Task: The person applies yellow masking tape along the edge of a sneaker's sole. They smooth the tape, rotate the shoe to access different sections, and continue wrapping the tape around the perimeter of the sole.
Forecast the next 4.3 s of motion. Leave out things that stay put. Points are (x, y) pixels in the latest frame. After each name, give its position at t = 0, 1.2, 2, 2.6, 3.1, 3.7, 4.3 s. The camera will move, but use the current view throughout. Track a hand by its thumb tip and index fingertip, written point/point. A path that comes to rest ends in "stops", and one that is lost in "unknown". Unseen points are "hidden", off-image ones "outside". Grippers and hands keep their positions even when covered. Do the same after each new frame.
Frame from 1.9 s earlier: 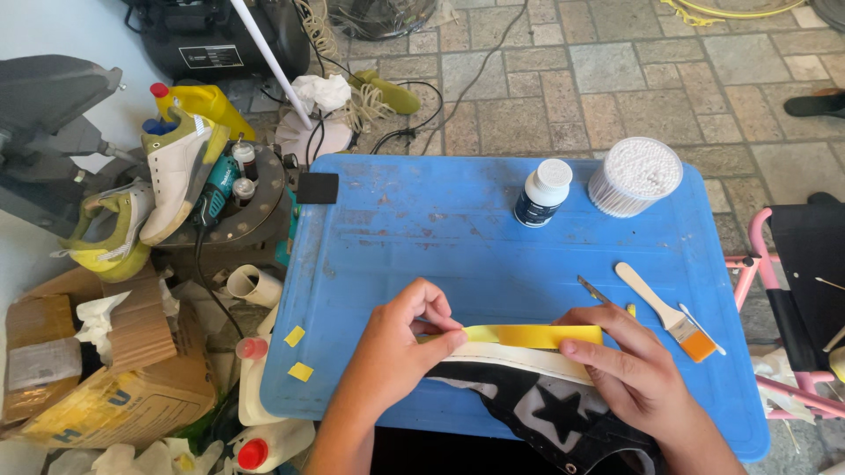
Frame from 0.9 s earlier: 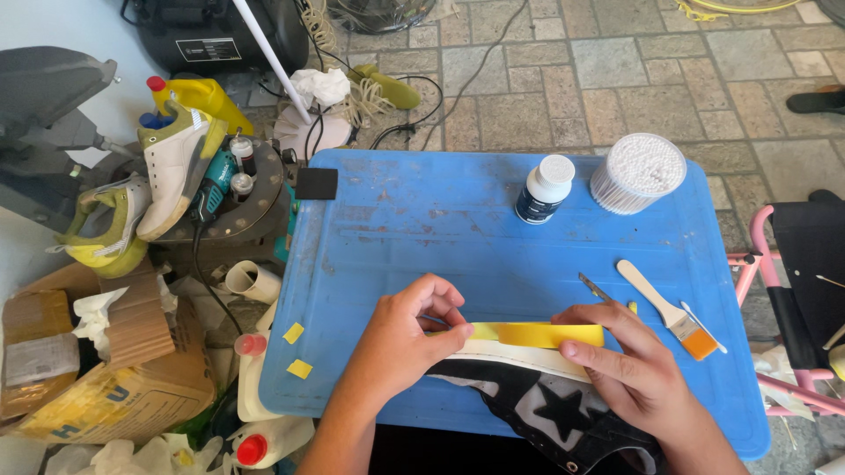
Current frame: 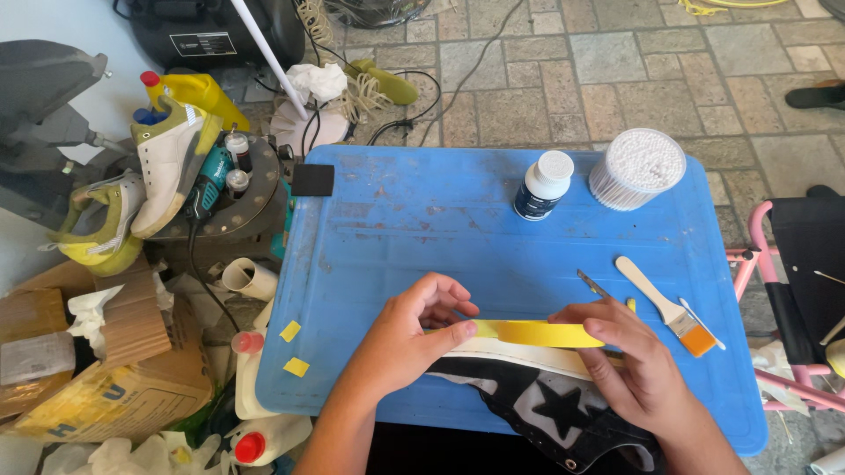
left hand: (474, 329)/(466, 301) (472, 321)/(462, 300) (471, 324)/(461, 304) (469, 329)/(460, 310) (469, 322)/(457, 309) (468, 320)/(452, 303) (468, 317)/(441, 299)
right hand: (578, 347)/(581, 319) (572, 351)/(567, 325) (567, 350)/(570, 316) (566, 351)/(582, 307) (564, 349)/(580, 310) (564, 348)/(578, 303) (565, 347)/(576, 303)

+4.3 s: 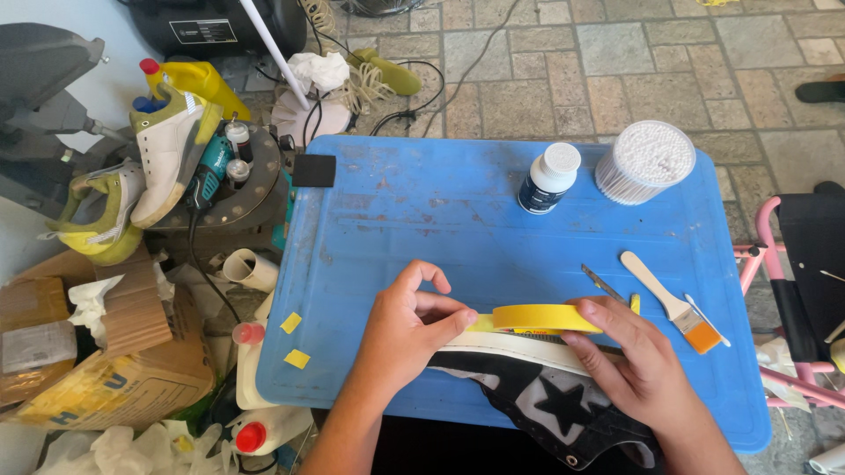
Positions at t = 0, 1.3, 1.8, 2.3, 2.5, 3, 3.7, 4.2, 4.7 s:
yellow masking tape roll: (547, 321) (547, 323) (552, 327) (552, 328) (553, 327) (558, 326) (563, 327) stops
left hand: (471, 313)/(444, 294) (487, 331)/(481, 303) (493, 333)/(484, 306) (491, 333)/(488, 306) (496, 334)/(492, 307) (497, 336)/(495, 306) (504, 339)/(502, 310) stops
right hand: (569, 344)/(582, 300) (570, 348)/(582, 305) (573, 348)/(583, 308) (576, 349)/(583, 312) (578, 347)/(582, 310) (582, 343)/(588, 308) (593, 340)/(595, 309) stops

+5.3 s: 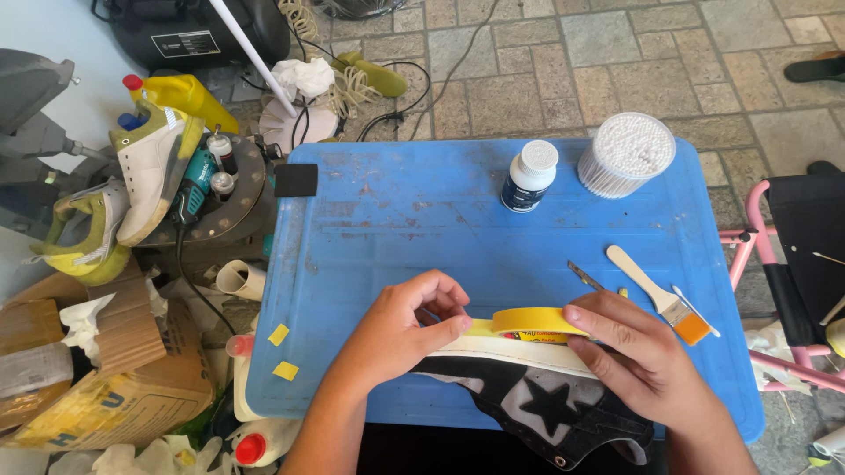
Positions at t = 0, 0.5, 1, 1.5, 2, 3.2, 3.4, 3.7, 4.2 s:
black star sneaker with white sole: (531, 392) (528, 388) (526, 389) (475, 346) (466, 345) (476, 333) stops
yellow masking tape roll: (543, 323) (543, 325) (540, 327) (499, 287) (500, 288) (511, 281) stops
left hand: (467, 322)/(461, 308) (454, 348)/(451, 324) (477, 415)/(463, 299) (420, 337)/(422, 248) (412, 291)/(423, 247) (454, 266)/(449, 256) (455, 266)/(449, 256) (455, 267)/(450, 255) (454, 274)/(448, 249)
right hand: (574, 351)/(565, 306) (571, 351)/(563, 308) (565, 347)/(560, 308) (521, 319)/(524, 269) (519, 326)/(522, 270) (533, 316)/(548, 261) stops

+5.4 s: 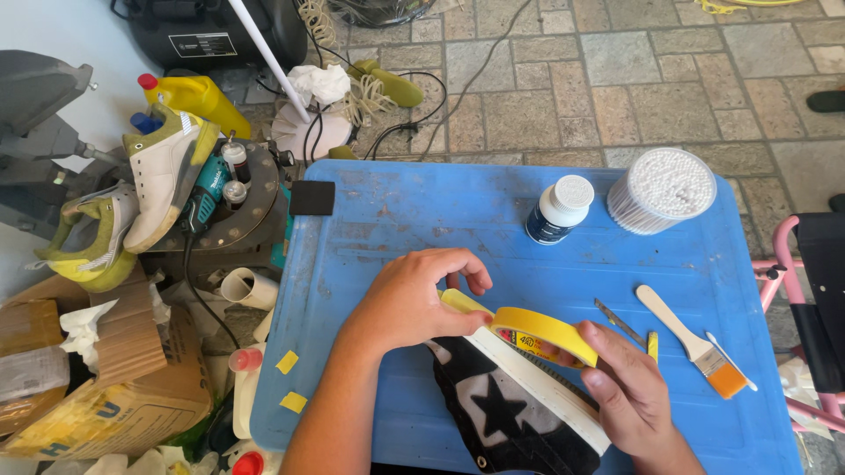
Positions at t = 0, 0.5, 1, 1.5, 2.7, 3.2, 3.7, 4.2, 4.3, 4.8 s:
right hand: (589, 374)/(584, 324) (594, 372)/(584, 327) (593, 371)/(584, 324) (594, 372)/(584, 321) (602, 372)/(612, 338) (591, 369)/(602, 334) stops

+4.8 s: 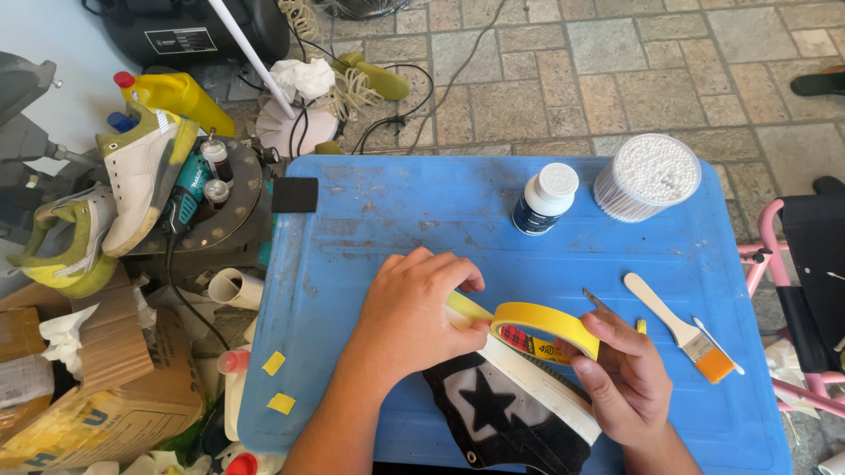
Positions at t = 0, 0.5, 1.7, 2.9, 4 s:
yellow masking tape roll: (544, 334) (543, 335) (541, 334) (538, 335) (510, 345)
left hand: (482, 327)/(473, 296) (480, 311)/(469, 287) (421, 290)/(431, 287) (435, 292)/(437, 284) (453, 331)/(436, 302)
right hand: (582, 365)/(591, 324) (580, 368)/(588, 325) (575, 365)/(583, 319) (570, 366)/(577, 321) (545, 360)/(536, 329)

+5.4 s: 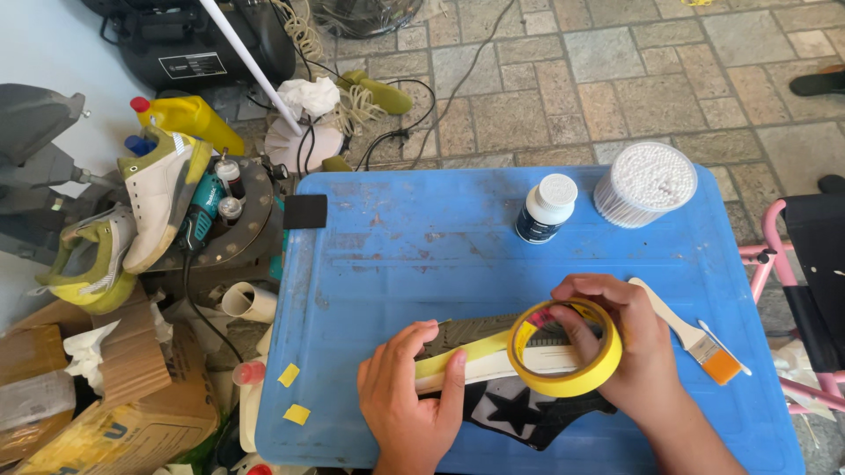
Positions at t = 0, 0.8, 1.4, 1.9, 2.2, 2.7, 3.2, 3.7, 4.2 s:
yellow masking tape roll: (564, 347) (603, 335) (604, 353) (601, 355) (600, 359) (598, 360) (593, 352) stops
left hand: (459, 349)/(431, 329) (456, 350)/(428, 330) (454, 358)/(436, 338) (465, 356)/(456, 330) (461, 356)/(459, 329) (461, 355)/(462, 329) (465, 349)/(465, 328) (469, 349)/(466, 327) (471, 353)/(474, 331)
right hand: (560, 314)/(581, 286) (621, 308)/(618, 299) (571, 331)/(632, 317) (592, 323)/(634, 317) (600, 322)/(640, 321) (598, 322)/(635, 319) (595, 320)/(621, 313) stops

